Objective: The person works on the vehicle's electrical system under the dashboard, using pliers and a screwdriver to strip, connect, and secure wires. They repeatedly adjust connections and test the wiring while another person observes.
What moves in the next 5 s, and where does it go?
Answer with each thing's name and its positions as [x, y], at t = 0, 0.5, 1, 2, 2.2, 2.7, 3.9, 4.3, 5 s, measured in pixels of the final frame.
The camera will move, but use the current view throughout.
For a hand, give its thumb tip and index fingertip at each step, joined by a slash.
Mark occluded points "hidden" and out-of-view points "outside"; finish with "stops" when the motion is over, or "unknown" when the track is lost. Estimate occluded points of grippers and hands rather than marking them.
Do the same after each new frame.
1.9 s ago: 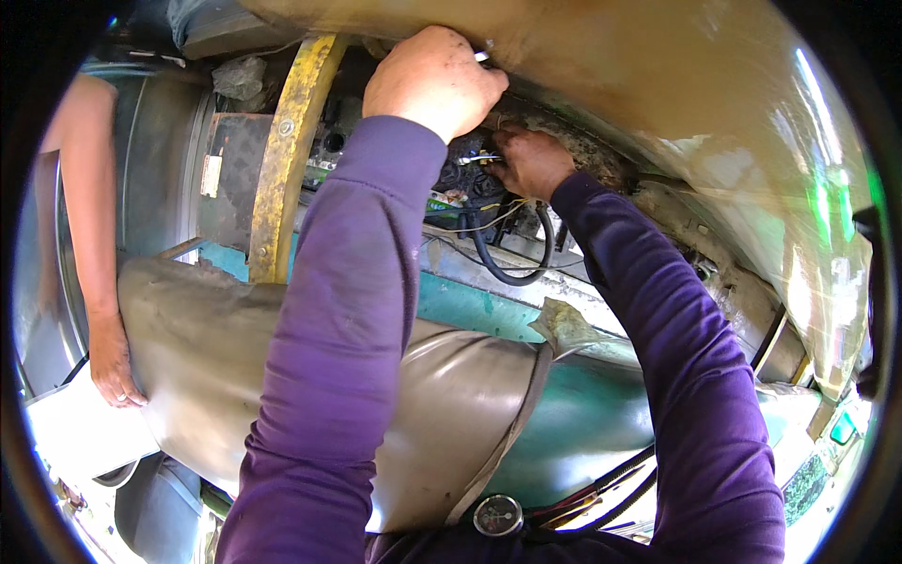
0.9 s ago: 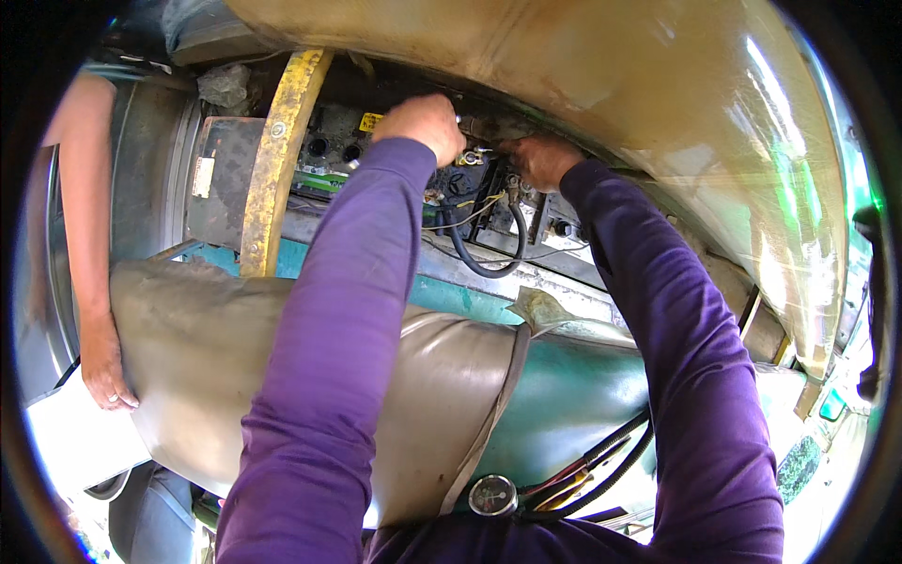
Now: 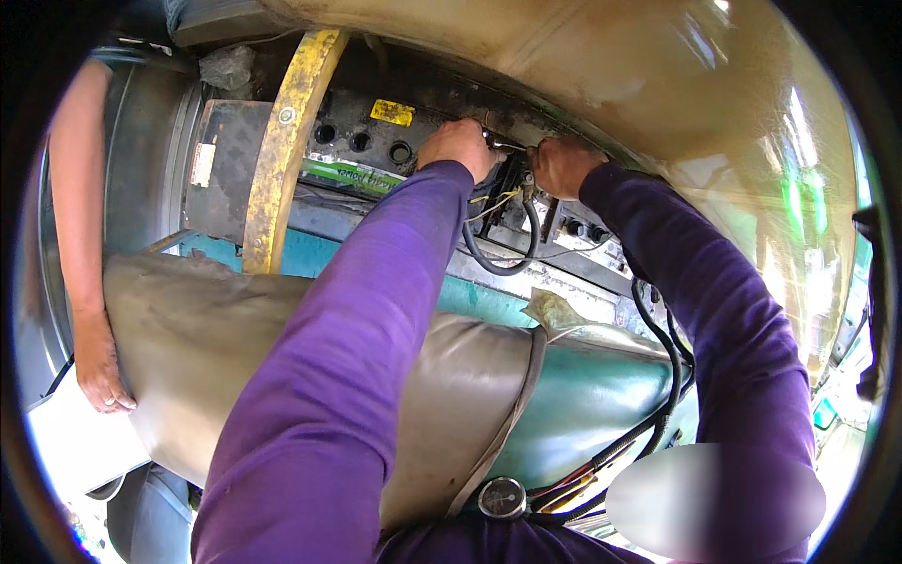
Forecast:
silver wrench: [519, 148] [566, 175] [619, 211] [635, 205] [637, 527] [602, 511] [551, 427] [551, 427] hidden
silver wrench: [486, 137] [488, 142] [490, 147] [394, 562] outside [598, 532] [537, 433] [537, 433] hidden
left hand: [502, 158]/[472, 143] [480, 144]/[461, 131] [472, 159]/[467, 141] [372, 526]/[382, 495] outside/[559, 516] [542, 558]/[559, 529] [509, 548]/[508, 525] outside/[433, 546] [406, 186]/[402, 183]
right hand: [532, 162]/[542, 161] [491, 148]/[503, 140] [619, 231]/[621, 240] [639, 248]/[631, 228] [611, 534]/[619, 514] [584, 502]/[581, 501] [523, 407]/[529, 408] [591, 483]/[588, 479] [519, 213]/[519, 201]

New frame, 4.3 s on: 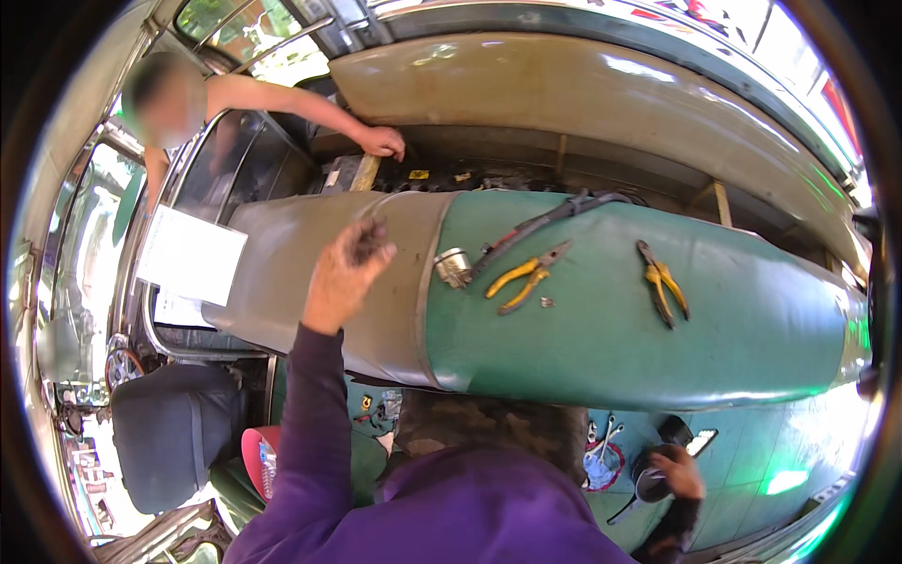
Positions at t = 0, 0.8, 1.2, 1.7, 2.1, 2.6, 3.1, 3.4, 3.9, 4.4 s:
thick black battery jumper cable: [480, 210] [480, 210] [480, 210] [483, 232] [480, 225] [480, 214] [476, 212] [475, 215] [480, 223] [480, 232]
left hand: [391, 252]/[378, 226] [431, 208]/[431, 212] [447, 213]/[439, 219] [443, 209]/[443, 216] [442, 200]/[443, 208] [456, 198]/[459, 206] [458, 189]/[458, 200] [458, 191]/[458, 200] [444, 197]/[437, 199] [447, 197]/[447, 200]
right hand: [658, 458]/[655, 458] [481, 193]/[485, 193] [486, 207]/[488, 204] [469, 229]/[478, 233] [463, 228]/[473, 233] [465, 206]/[465, 211] [460, 204]/[464, 217] [459, 213]/[459, 218] [464, 217]/[475, 231] [464, 230]/[468, 241]

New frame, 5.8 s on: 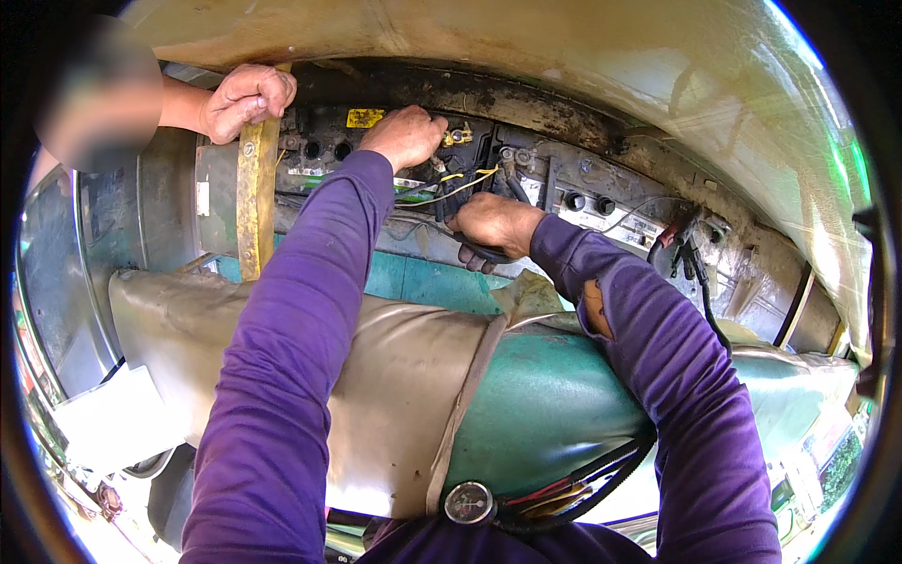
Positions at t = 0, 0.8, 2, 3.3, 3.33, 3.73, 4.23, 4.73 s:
left hand: [435, 135]/[431, 133] [434, 131]/[433, 132] [451, 131]/[430, 129] [449, 156]/[440, 168] stops
right hand: [447, 230]/[450, 242] [447, 232]/[450, 242] [445, 232]/[443, 230] [452, 209]/[453, 227] [452, 212]/[453, 230] [455, 206]/[451, 225] [445, 214]/[448, 234] [444, 213]/[444, 229]

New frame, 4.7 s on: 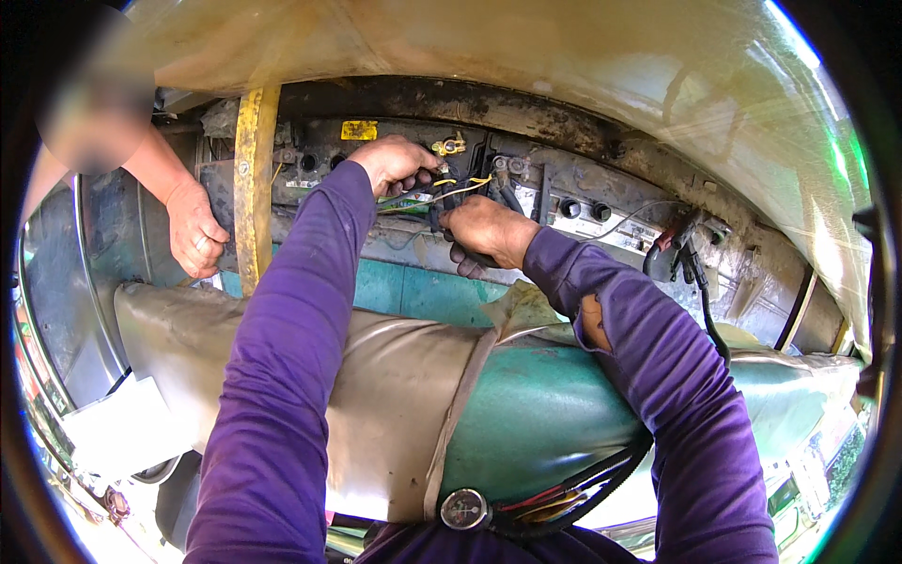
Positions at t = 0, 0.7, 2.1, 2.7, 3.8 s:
left hand: [440, 163]/[434, 173] [504, 227]/[483, 220] [571, 220]/[560, 201] [572, 209]/[565, 189] [540, 158]/[530, 146]

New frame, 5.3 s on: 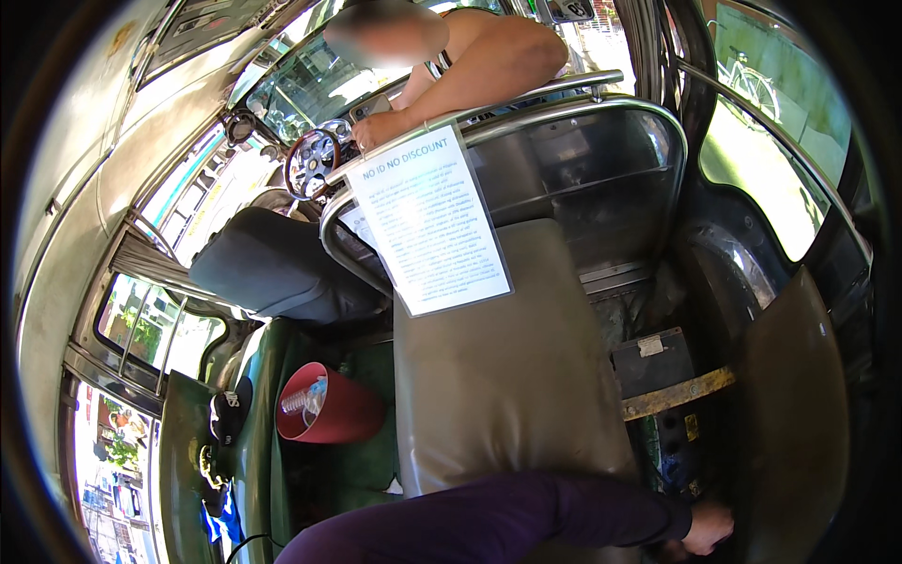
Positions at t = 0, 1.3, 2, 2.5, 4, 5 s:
left hand: [707, 546]/[711, 537] outside/[680, 562] outside/[686, 560] outside/[686, 559] [666, 480]/[666, 481] [681, 483]/[672, 485]

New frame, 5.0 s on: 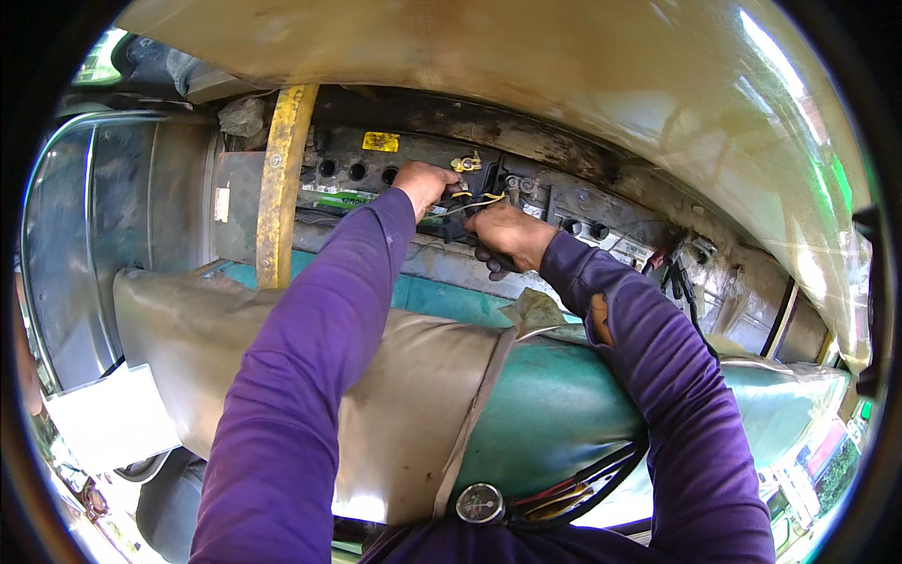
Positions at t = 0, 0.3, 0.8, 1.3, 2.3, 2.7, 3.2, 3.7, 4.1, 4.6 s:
thick black battery jumper cable: [498, 258] [495, 260] [491, 259] [476, 259] [474, 253] [474, 251] [474, 247] [478, 242] [479, 245] [477, 250]
right hand: [457, 232]/[465, 239] [456, 228]/[463, 238] [465, 246]/[465, 238] [474, 249]/[464, 241] [475, 247]/[468, 244] [469, 244]/[466, 242] [479, 241]/[471, 234] [464, 232]/[464, 227] [460, 237]/[463, 234] [453, 219]/[453, 220]

